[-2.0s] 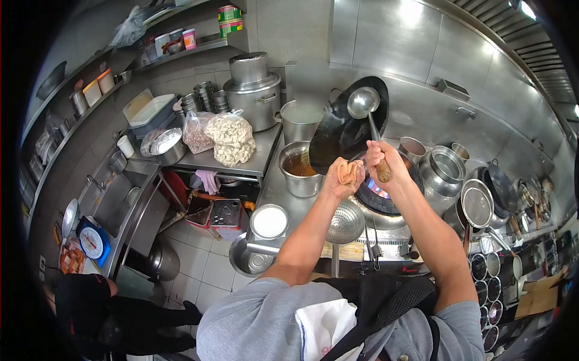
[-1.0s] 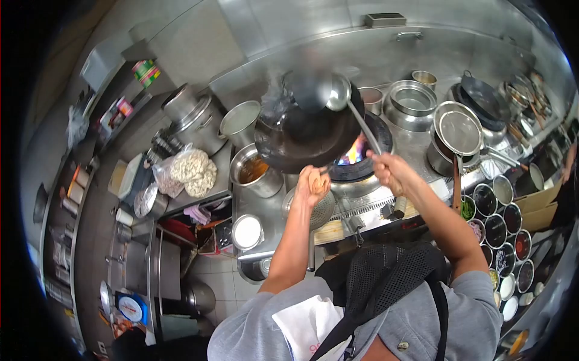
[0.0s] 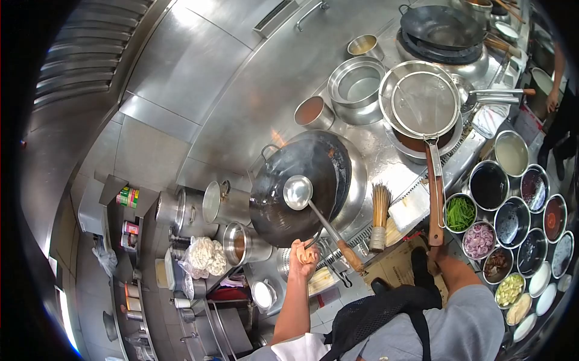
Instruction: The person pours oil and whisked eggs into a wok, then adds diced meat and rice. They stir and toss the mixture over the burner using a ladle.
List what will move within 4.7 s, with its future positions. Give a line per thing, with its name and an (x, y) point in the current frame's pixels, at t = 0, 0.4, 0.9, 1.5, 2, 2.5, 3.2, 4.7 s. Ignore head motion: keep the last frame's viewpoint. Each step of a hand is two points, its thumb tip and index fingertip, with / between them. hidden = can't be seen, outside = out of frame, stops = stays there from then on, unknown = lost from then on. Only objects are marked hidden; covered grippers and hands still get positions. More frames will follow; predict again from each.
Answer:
black wok: (293, 192) (294, 183) stops
steel ladle with wooden handle: (321, 219) (321, 219) (314, 207) (284, 203) (236, 256) (233, 253) (256, 210) (246, 230)
small orange cloth: (305, 255) (308, 239) (283, 304) (314, 345) (317, 348) (322, 349) (305, 339) (307, 347)
left hand: (299, 239)/(309, 239) (300, 224)/(310, 224) (272, 298)/(287, 294) (308, 337)/(315, 338) (313, 340)/(319, 343) (325, 342)/(324, 344) (310, 334)/(313, 334) (311, 338)/(315, 338)
right hand: (426, 248)/(429, 235) (413, 243)/(418, 228) (344, 216)/(329, 228) (302, 245)/(299, 233) (237, 278)/(238, 275) (231, 272)/(229, 274) (260, 254)/(260, 242) (249, 265)/(249, 263)

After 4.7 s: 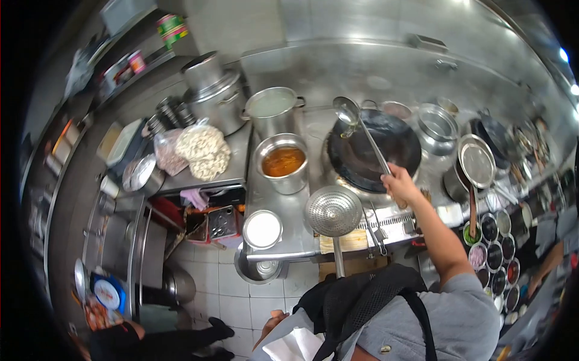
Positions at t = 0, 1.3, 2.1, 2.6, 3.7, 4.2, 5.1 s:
steel ladle with wooden handle: (373, 146) (324, 156) (442, 142) (437, 165) (487, 286) outside hidden
small orange cloth: (276, 315) hidden (344, 226) (470, 234) (470, 321) (466, 338) (498, 344)
left hand: (290, 305)/(287, 308) (293, 307)/(293, 311) (328, 243)/(362, 220) (474, 261)/(479, 266) (441, 304)/(434, 308) (477, 334)/(474, 332) (508, 345)/(506, 346)
right hand: (383, 175)/(383, 173) (347, 178)/(341, 179) (455, 180)/(446, 171) (449, 199)/(443, 196) (454, 328)/(451, 328) outside unknown

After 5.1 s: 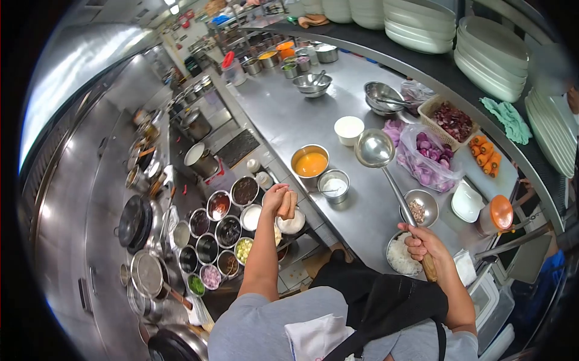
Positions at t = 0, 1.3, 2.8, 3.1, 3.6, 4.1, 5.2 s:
steel ladle with wooden handle: (398, 197) (392, 177) (408, 193) (401, 187) (405, 194) (411, 199) (352, 160)
small orange cloth: (287, 205) (308, 152) (319, 154) (313, 159) (298, 175) (298, 184) (285, 264)
steel pot of whisked eggs: (310, 165) (330, 130) (341, 132) (332, 135) (316, 148) (315, 157) (315, 160)
left hand: (286, 184)/(288, 183) (314, 134)/(312, 138) (325, 134)/(325, 137) (317, 139)/(318, 143) (302, 154)/(303, 157) (299, 166)/(303, 168) (300, 244)/(303, 245)
right hand: (412, 224)/(402, 224) (406, 203)/(396, 204) (419, 209)/(409, 210) (416, 206)/(403, 206) (417, 212)/(406, 211) (418, 217)/(408, 216) (373, 178)/(363, 177)

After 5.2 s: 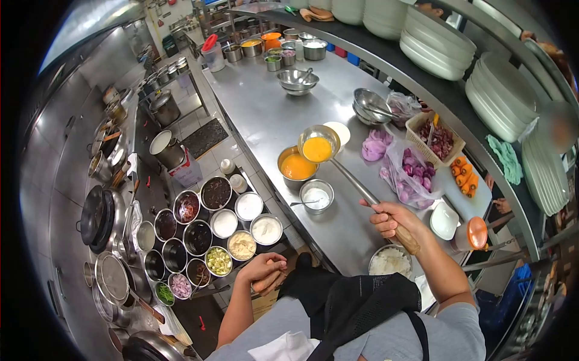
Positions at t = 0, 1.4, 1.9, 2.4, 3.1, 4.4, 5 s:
steel ladle with wooden handle: (355, 182) (341, 199) (325, 231) (259, 342) (217, 300) (222, 288) (217, 292)
small orange cloth: (268, 282) (279, 354) hidden hidden outside stops
left hand: (284, 262)/(285, 261) (276, 340)/(277, 343) outside outside outside outside outside
right hand: (377, 205)/(364, 201) (353, 225)/(347, 212) (350, 248)/(330, 249) (310, 360)/(298, 354) (225, 308)/(227, 307) (229, 295)/(225, 287) (221, 296)/(223, 294)

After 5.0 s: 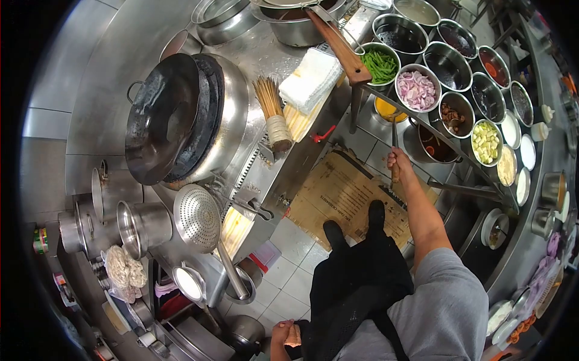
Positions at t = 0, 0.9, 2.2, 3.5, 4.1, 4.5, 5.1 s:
steel ladle with wooden handle: (394, 137) (405, 133) (406, 132) (276, 188) (208, 89) (215, 97) (213, 96)
small orange cloth: (292, 336) (289, 334) (306, 332) (283, 321) (297, 344) hidden hidden
left hand: (293, 318)/(291, 321) (289, 316)/(286, 319) (305, 315)/(303, 317) (277, 309)/(281, 311) (285, 335)/(296, 336) (304, 312)/(314, 313) (288, 307)/(296, 311)
right hand: (392, 145)/(394, 146) (405, 145)/(400, 143) (408, 147)/(406, 151) outside (168, 144)/(166, 130) (191, 133)/(183, 112) (184, 130)/(182, 108)

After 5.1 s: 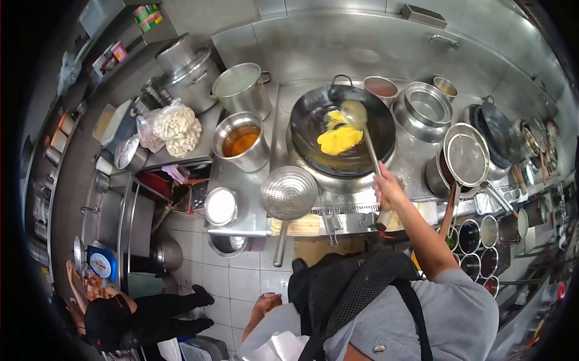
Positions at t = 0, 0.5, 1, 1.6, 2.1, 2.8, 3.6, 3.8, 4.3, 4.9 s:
steel ladle with wooden handle: (371, 152) (364, 162) (369, 177) (372, 167) (372, 167) (372, 167) (372, 167) (372, 167) (363, 163) (380, 172)
small orange cloth: hidden hidden hidden hidden hidden (298, 307) (227, 265) (235, 259) (286, 216) hidden
steel bowl for diced meat: hidden hidden hidden outside outside outside (381, 231) (304, 192) (289, 163) (343, 110)
left hand: (277, 293)/(277, 299) (276, 296)/(272, 303) (275, 275)/(269, 281) (303, 280)/(296, 280) (317, 315)/(310, 313) (316, 309)/(309, 298) (233, 245)/(238, 247) (240, 238)/(244, 233) (279, 186)/(276, 192) (337, 121)/(335, 119)
right hand: (377, 181)/(381, 166) (378, 194)/(378, 177) (399, 214)/(404, 198) outside outside outside (395, 255)/(398, 253) (325, 200)/(332, 204) (370, 196)/(379, 182) (424, 216)/(423, 208)

